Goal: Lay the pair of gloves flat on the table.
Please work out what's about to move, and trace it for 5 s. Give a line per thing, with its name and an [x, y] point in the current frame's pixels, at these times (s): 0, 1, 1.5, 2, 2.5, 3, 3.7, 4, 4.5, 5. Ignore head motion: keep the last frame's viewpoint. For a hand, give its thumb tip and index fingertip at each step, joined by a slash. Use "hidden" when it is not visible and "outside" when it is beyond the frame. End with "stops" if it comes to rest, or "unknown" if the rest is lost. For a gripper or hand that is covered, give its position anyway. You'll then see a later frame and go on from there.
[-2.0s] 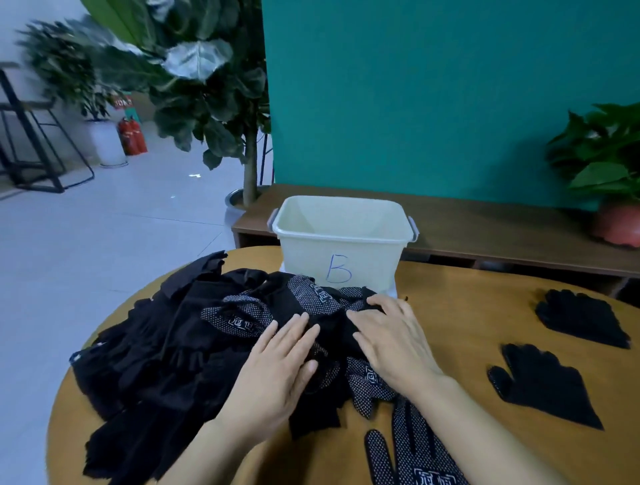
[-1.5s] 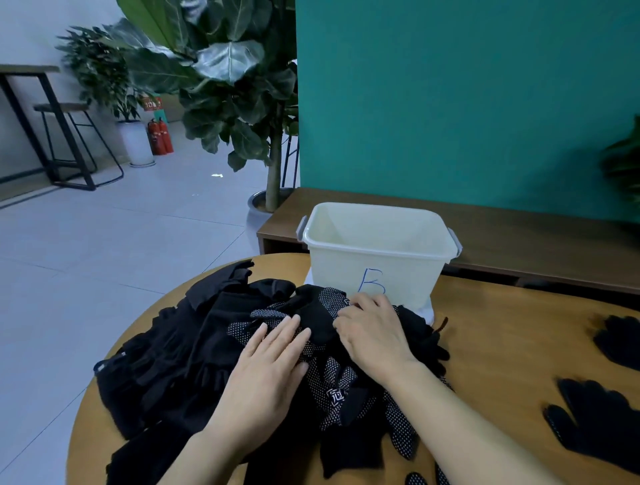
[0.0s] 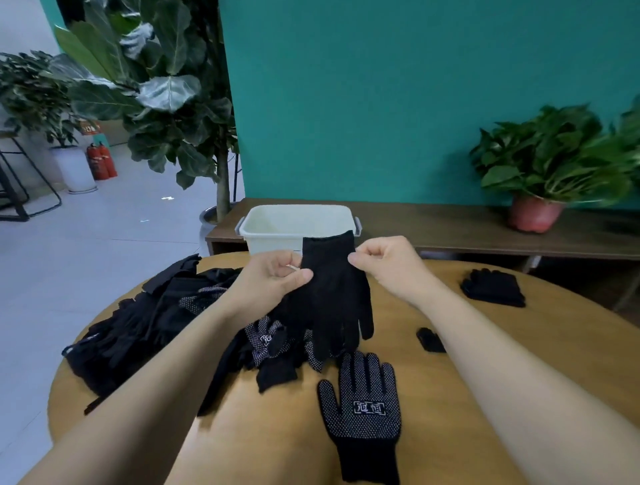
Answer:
black dotted work glove: [332, 295] [472, 323] [468, 424] [466, 426] [462, 428] [453, 421] stops
black dotted work glove: hidden hidden hidden hidden hidden [320, 293] [320, 293] [313, 289] [306, 260] [345, 310]
left hand: [312, 270]/[305, 281] [444, 326]/[442, 336] [442, 460]/[450, 457] [479, 449]/[454, 391] [481, 475]/[446, 382] [363, 380]/[344, 340] [290, 300]/[286, 284] [292, 299]/[292, 282] [290, 251]/[286, 233] [334, 275]/[326, 294]
right hand: [348, 255]/[361, 270] [488, 317]/[507, 334] [507, 480]/[491, 468] [491, 437]/[471, 382] [471, 422]/[471, 378] [390, 357]/[390, 323] [321, 273]/[332, 286] [324, 273]/[328, 287] [314, 230]/[308, 237] [361, 270]/[378, 287]

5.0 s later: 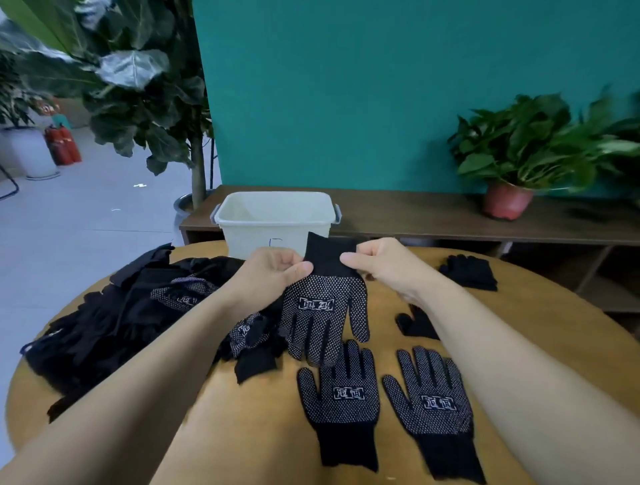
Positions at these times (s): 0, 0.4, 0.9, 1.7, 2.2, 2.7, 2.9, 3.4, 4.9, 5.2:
black dotted work glove: [324, 298] [363, 308] [403, 297] [509, 314] [519, 401] [514, 408] [509, 409] [484, 394] stops
black dotted work glove: hidden hidden hidden hidden hidden hidden hidden hidden [277, 303] [273, 270]
left hand: [313, 263]/[305, 282] [353, 283]/[342, 300] [423, 296]/[411, 288] [494, 295]/[489, 304] [513, 436]/[522, 431] [539, 441]/[500, 375] [538, 448]/[496, 376] [482, 398]/[456, 336] [259, 292]/[252, 259] [252, 236]/[246, 238]
right hand: [340, 258]/[356, 274] [382, 276]/[386, 293] [406, 267]/[413, 288] [533, 293]/[546, 305] [558, 441]/[544, 416] [560, 412]/[528, 365] unknown

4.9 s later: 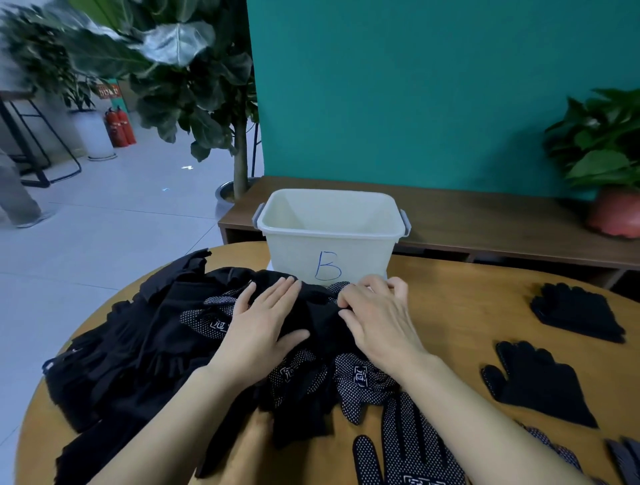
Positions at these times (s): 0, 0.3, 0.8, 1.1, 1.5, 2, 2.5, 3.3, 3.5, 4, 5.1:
black dotted work glove: [318, 315] [317, 281] [364, 289] [384, 317] [424, 339] [381, 347] [312, 428] [310, 446] stops
black dotted work glove: hidden hidden hidden hidden hidden hidden [355, 345] [355, 337] [356, 319] [362, 322] [352, 317]
left hand: [308, 328]/[300, 281] [307, 263]/[298, 263] [356, 256]/[346, 257] [418, 311]/[410, 305] [429, 320]/[419, 308] [382, 362]/[382, 362] outside [323, 336]/[333, 326] [336, 307]/[344, 298] [366, 287]/[366, 292] [346, 267]/[351, 275]
right hand: [341, 315]/[345, 309] [349, 258]/[354, 257] [407, 305]/[419, 306] [438, 326]/[465, 346] [475, 334]/[505, 363] [442, 344]/[467, 363] outside [382, 340]/[369, 332] [392, 311]/[380, 305] [381, 307]/[378, 286] [404, 295]/[412, 306]

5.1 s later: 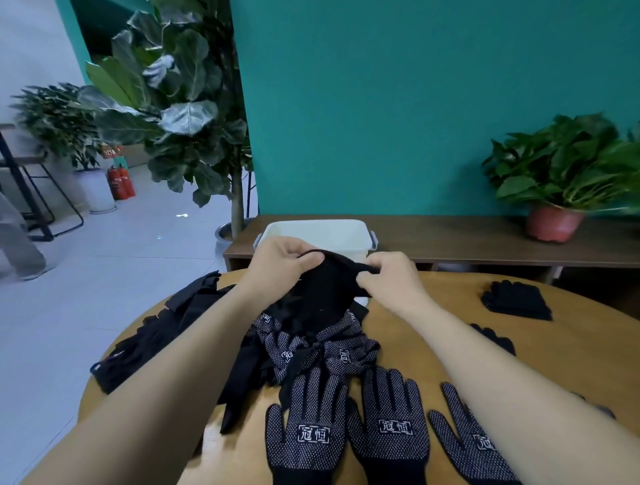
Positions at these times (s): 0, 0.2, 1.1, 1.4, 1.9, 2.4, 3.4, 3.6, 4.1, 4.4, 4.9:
black dotted work glove: [325, 288] [335, 305] [406, 323] [474, 363] [617, 389] [634, 321] outside outside outside outside outside
left hand: [319, 258]/[323, 262] [315, 287]/[310, 298] [403, 302]/[401, 299] [447, 319]/[454, 310] [533, 339]/[535, 354] [571, 302]/[572, 309] [572, 333]/[572, 340] [587, 373]/[572, 381] [585, 482]/[574, 472] [564, 481]/[578, 473] [562, 469]/[578, 475]
right hand: [361, 278]/[366, 284] [368, 278]/[380, 279] [390, 274]/[388, 266] [459, 323]/[456, 328] [570, 340]/[574, 355] [603, 302]/[610, 313] [606, 336]/[618, 349] [619, 387]/outside [633, 476]/[633, 478] outside outside

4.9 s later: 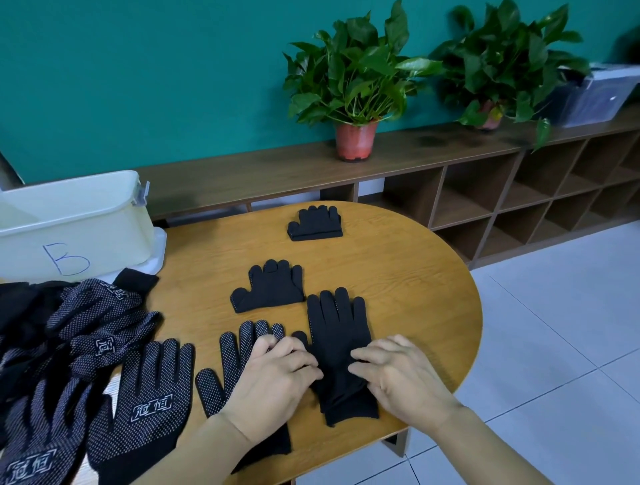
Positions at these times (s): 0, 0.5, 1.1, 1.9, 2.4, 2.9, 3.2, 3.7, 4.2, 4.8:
black dotted work glove: [350, 410] [350, 410] [350, 410] [350, 410] [350, 410] [329, 337] [330, 328] [329, 320] [333, 324] [326, 318]
black dotted work glove: [338, 345] [341, 357] [324, 337] [324, 337] [324, 337] [320, 331] [323, 323] [325, 313] [329, 320] [321, 314]
left hand: [310, 377]/[323, 376] [312, 382]/[325, 382] [311, 341]/[334, 315] [337, 385]/[323, 362] [331, 452]/[322, 403] [314, 362]/[315, 348] [320, 320]/[300, 279] [328, 347]/[327, 307] [330, 367]/[321, 334] [303, 332]/[316, 315]
right hand: [371, 394]/[354, 383] [374, 376]/[359, 378] [369, 332]/[352, 314] [328, 371]/[341, 335] [356, 385]/[364, 345] [356, 363]/[346, 358] [351, 327]/[357, 344] [343, 340]/[343, 309] [343, 356]/[343, 334] [354, 355]/[345, 323]

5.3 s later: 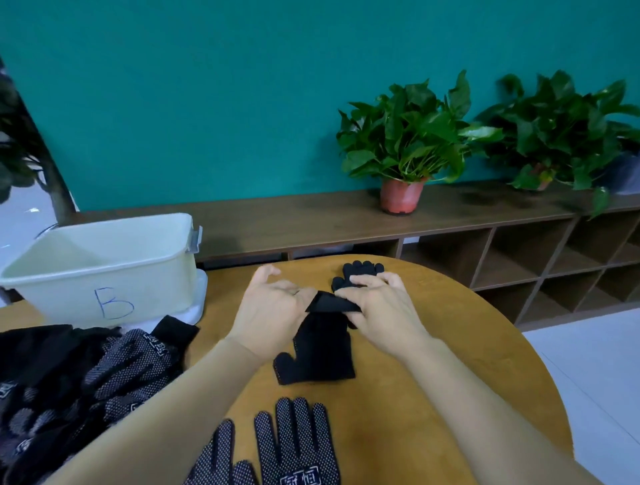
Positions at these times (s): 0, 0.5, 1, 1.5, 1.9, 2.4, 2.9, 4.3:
black dotted work glove: [330, 303] [316, 317] [320, 351] [316, 338] [302, 288] [326, 277] stops
black dotted work glove: [330, 302] [313, 311] [318, 345] [315, 334] [302, 285] [325, 275] stops
folded pair of black gloves: [318, 355] [318, 355] [318, 355] [315, 355] [301, 297] [325, 286] stops
left hand: [298, 312]/[302, 305] [285, 329]/[296, 306] [295, 384]/[304, 354] [280, 403]/[302, 371] [287, 311]/[300, 291] [309, 289]/[320, 271] [231, 342]/[249, 307] [77, 383]/[73, 352]
right hand: [342, 301]/[329, 280] [339, 338]/[327, 312] [345, 379]/[331, 349] [337, 386]/[331, 372] [316, 299]/[307, 285] [343, 291]/[332, 274] [277, 331]/[265, 318] [111, 430]/[96, 424]

